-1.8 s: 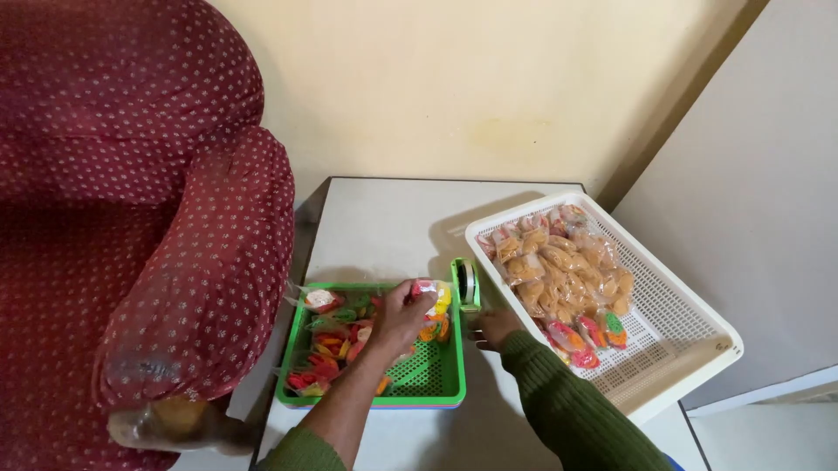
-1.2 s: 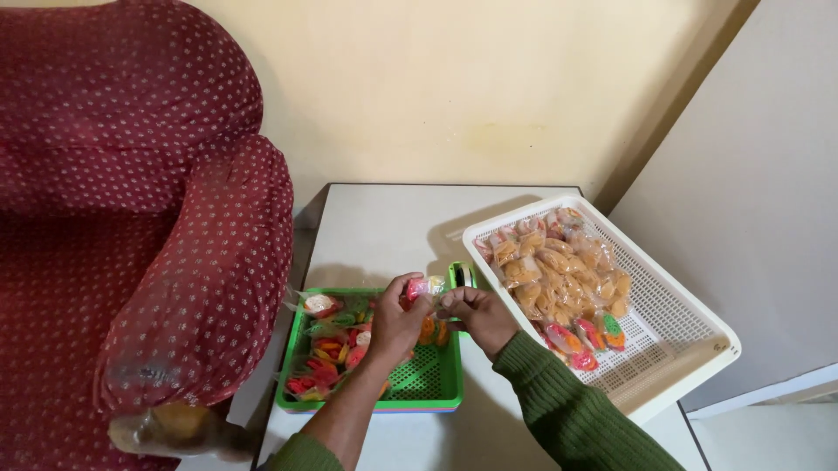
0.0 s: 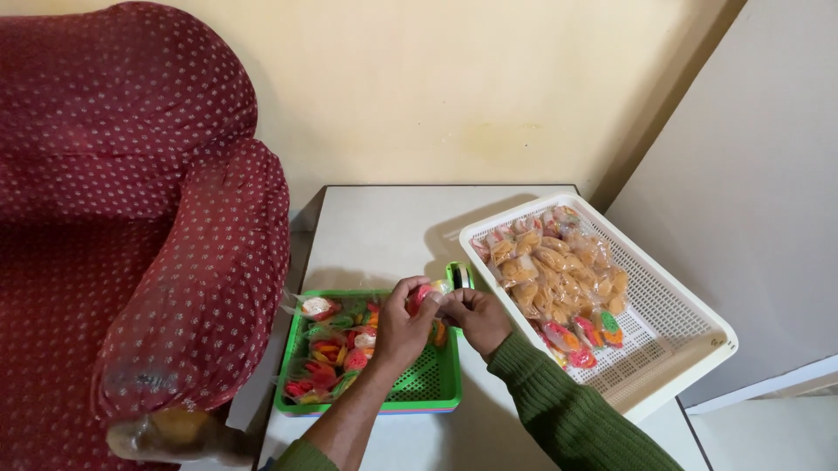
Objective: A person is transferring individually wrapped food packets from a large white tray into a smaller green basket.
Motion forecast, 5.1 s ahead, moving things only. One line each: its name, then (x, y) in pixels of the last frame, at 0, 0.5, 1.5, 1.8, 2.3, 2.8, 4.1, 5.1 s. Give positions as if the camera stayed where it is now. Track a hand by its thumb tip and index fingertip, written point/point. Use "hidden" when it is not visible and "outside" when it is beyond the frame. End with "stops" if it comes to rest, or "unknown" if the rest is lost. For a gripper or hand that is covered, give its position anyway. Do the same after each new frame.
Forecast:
red and yellow snack packet: (428, 296) (427, 293) (429, 300) (429, 298) (433, 300) (475, 301) (585, 308) (571, 318)
left hand: (438, 296)/(430, 279) (434, 295)/(428, 280) (430, 291)/(428, 281) (426, 288)/(424, 280) (432, 288)/(432, 279) (470, 310)/(475, 280) (558, 328)/(552, 310) (535, 337)/(530, 315)
right hand: (437, 299)/(437, 307) (435, 297)/(440, 304) (435, 302)/(445, 303) (436, 309)/(447, 304) (438, 310)/(457, 300) (478, 315)/(476, 297) (567, 326)/(588, 313) (561, 309)/(577, 302)

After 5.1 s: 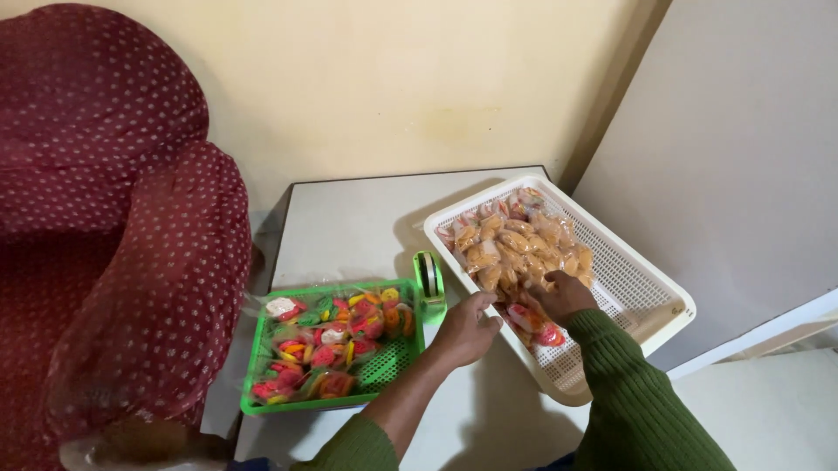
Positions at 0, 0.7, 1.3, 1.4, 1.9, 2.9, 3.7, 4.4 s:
left hand: (497, 320)/(494, 298) (384, 303)/(387, 286) (384, 315)/(393, 297) (385, 319)/(394, 289) (390, 315)/(389, 314) (387, 310)/(392, 304) (378, 277)/(372, 260) (395, 279)/(398, 281)
right hand: (528, 290)/(545, 282) (424, 313)/(424, 286) (414, 315)/(416, 314) (412, 316)/(414, 317) (409, 314)/(414, 315) (415, 299)/(430, 263) (411, 295)/(413, 301) (406, 293)/(411, 292)

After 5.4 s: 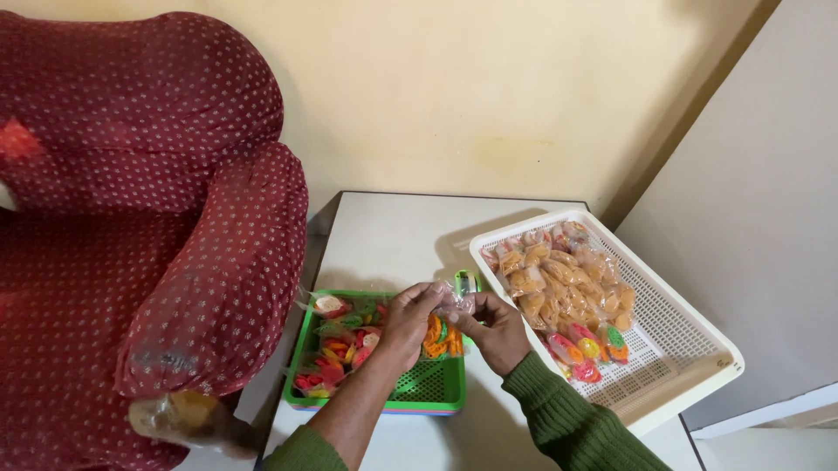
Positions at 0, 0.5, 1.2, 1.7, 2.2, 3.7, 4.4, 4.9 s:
orange and green snack packet: (443, 332) (444, 337) (447, 342) (453, 332) (453, 346) stops
left hand: (443, 286)/(448, 286) (445, 288)/(451, 290) (455, 291)/(460, 292) (462, 302)/(459, 302) (463, 314)/(465, 309) (470, 308)/(459, 308) (463, 312)/(464, 310) (461, 313)/(460, 307)
right hand: (443, 315)/(456, 309) (452, 316)/(452, 311) (445, 319)/(450, 317) (459, 306)/(464, 312) (459, 309)/(461, 304) (462, 301)/(462, 298) (470, 297)/(466, 303) (462, 312)/(462, 304)

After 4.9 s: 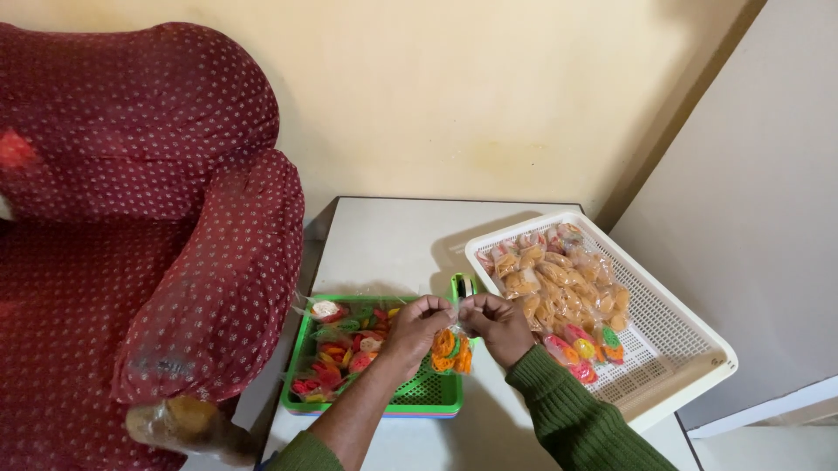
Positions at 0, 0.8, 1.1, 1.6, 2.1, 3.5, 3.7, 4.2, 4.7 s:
orange and green snack packet: (450, 347) (450, 350) (454, 349) (457, 350) (459, 346) (460, 328) (458, 323) (451, 322) (445, 319)
left hand: (457, 315)/(456, 310) (451, 321)/(452, 310) (460, 313)/(456, 312) (459, 322)/(458, 323) (466, 329)/(462, 313) (459, 310)/(451, 307) (458, 305)/(448, 291) (460, 308)/(457, 292) (441, 307)/(439, 291)
right hand: (458, 315)/(458, 306) (452, 322)/(451, 315) (451, 317)/(454, 306) (459, 325)/(459, 323) (469, 321)/(465, 318) (461, 309)/(461, 312) (461, 306)/(461, 307) (460, 315)/(457, 307) (486, 308)/(482, 308)

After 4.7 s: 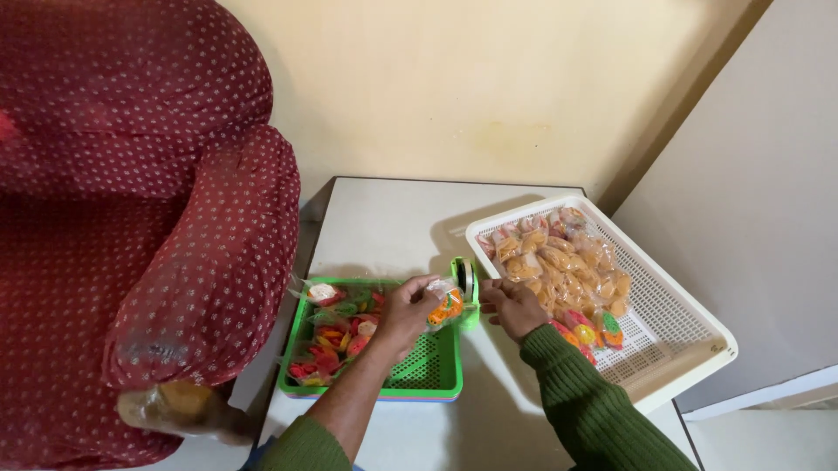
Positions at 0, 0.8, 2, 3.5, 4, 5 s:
orange and green snack packet: (444, 304) (442, 305) (442, 304) (432, 290) stops
right hand: (486, 293)/(482, 292) (477, 304)/(475, 304) (481, 340)/(478, 326) (452, 296)/(451, 296) (446, 296)/(446, 298) (443, 300)/(444, 308)

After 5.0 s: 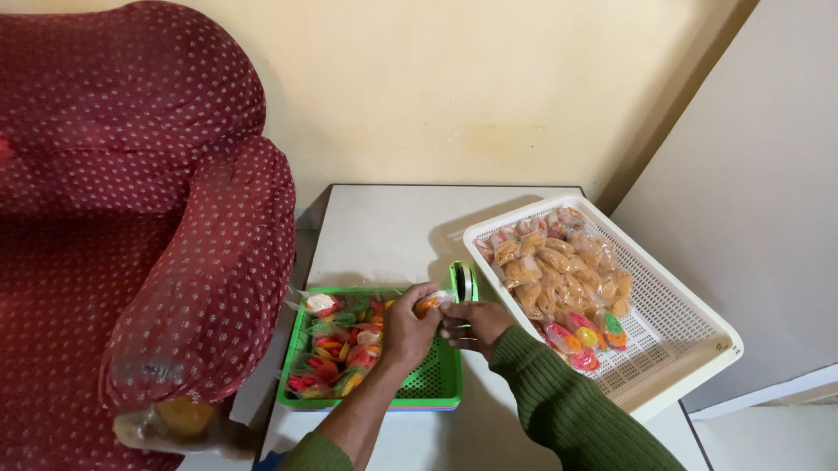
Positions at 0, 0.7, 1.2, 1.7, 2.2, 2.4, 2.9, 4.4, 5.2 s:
orange and green snack packet: (432, 304) (438, 308) (433, 304) (432, 304) (434, 302) (437, 304) (468, 308) (593, 307) (565, 302)
left hand: (436, 309)/(439, 285) (435, 306)/(434, 284) (423, 309)/(428, 278) (424, 307)/(428, 277) (427, 306)/(424, 275) (433, 309)/(426, 277) (460, 308)/(453, 291) (622, 309)/(596, 293) (494, 309)/(491, 293)
right hand: (442, 308)/(443, 316) (439, 304)/(450, 324) (439, 315)/(448, 325) (440, 304)/(443, 321) (444, 309)/(457, 314) (444, 293)/(458, 278) (455, 326)/(467, 313) (581, 317)/(591, 299) (555, 297)/(559, 284)

